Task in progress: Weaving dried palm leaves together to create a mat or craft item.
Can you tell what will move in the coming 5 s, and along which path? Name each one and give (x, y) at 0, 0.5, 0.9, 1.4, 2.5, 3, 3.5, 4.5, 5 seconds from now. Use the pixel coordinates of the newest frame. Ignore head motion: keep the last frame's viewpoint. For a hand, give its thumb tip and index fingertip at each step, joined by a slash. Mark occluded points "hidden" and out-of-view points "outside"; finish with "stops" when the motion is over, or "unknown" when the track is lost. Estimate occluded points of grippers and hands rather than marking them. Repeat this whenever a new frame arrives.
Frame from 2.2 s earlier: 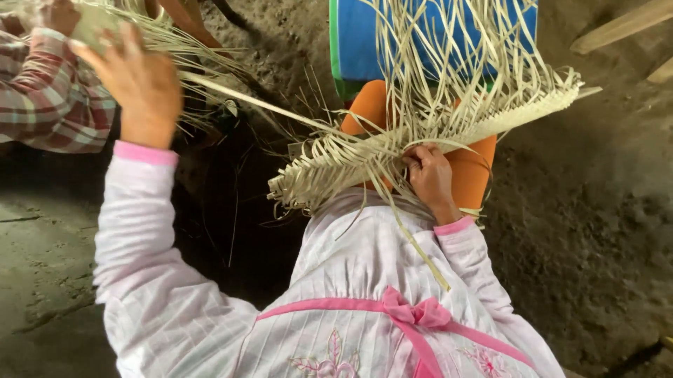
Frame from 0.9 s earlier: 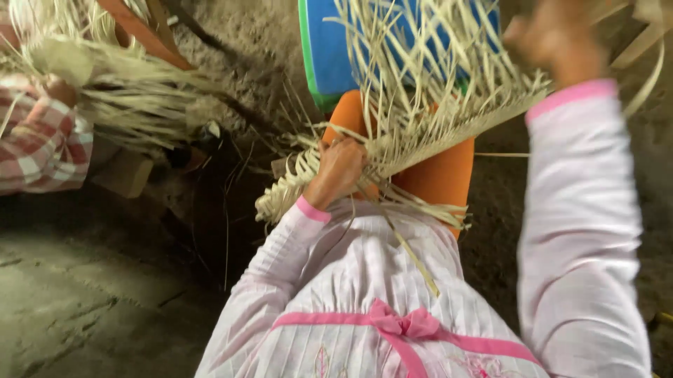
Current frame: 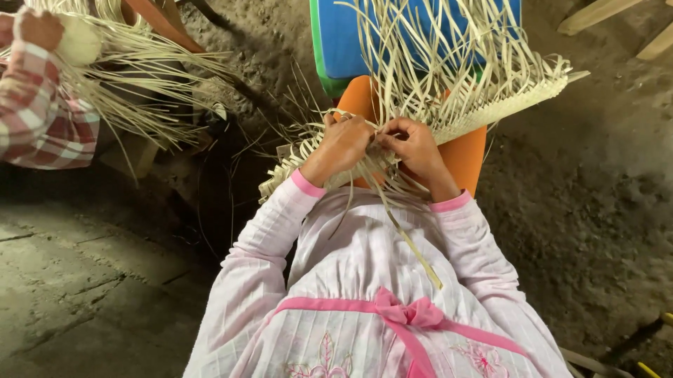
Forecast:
left hand: (357, 145)/(362, 148) (367, 136)/(357, 149) (368, 145)/(364, 152) (375, 143)/(362, 154) (376, 152)/(367, 158) (376, 148)/(365, 154) (374, 152)/(368, 158) (378, 156)/(367, 158) (381, 151)/(369, 156)
right hand: (374, 136)/(380, 134) (362, 157)/(361, 155) (404, 140)/(410, 141) (375, 159)/(378, 164) (386, 141)/(389, 144) (384, 159)/(388, 164) (400, 143)/(404, 140) (409, 125)/(414, 121) (396, 141)/(397, 141)

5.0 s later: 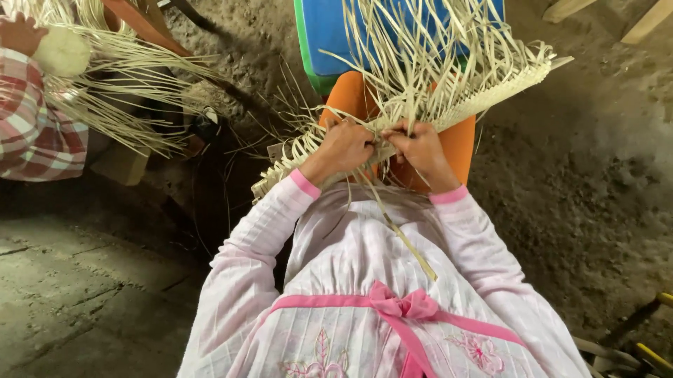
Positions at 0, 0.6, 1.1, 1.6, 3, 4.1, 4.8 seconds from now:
right hand: (384, 137)/(385, 136) (380, 155)/(384, 152) (376, 159)/(376, 163) (414, 122)/(419, 122) (389, 146)/(397, 140) (389, 140)/(394, 147) (394, 139)/(394, 137)

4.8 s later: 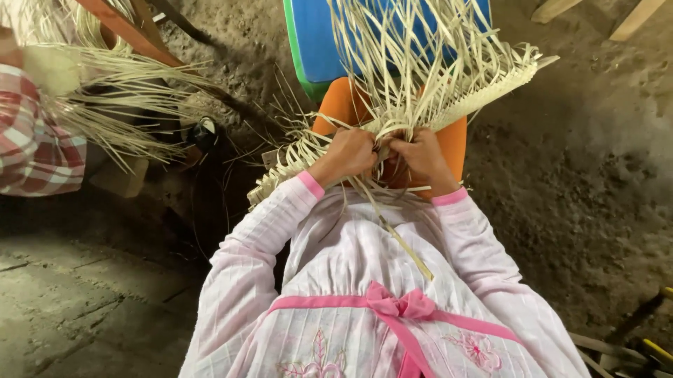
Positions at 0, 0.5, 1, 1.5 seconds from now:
right hand: (388, 143)/(389, 141) (375, 172)/(378, 163) (463, 157)/(439, 164) outside

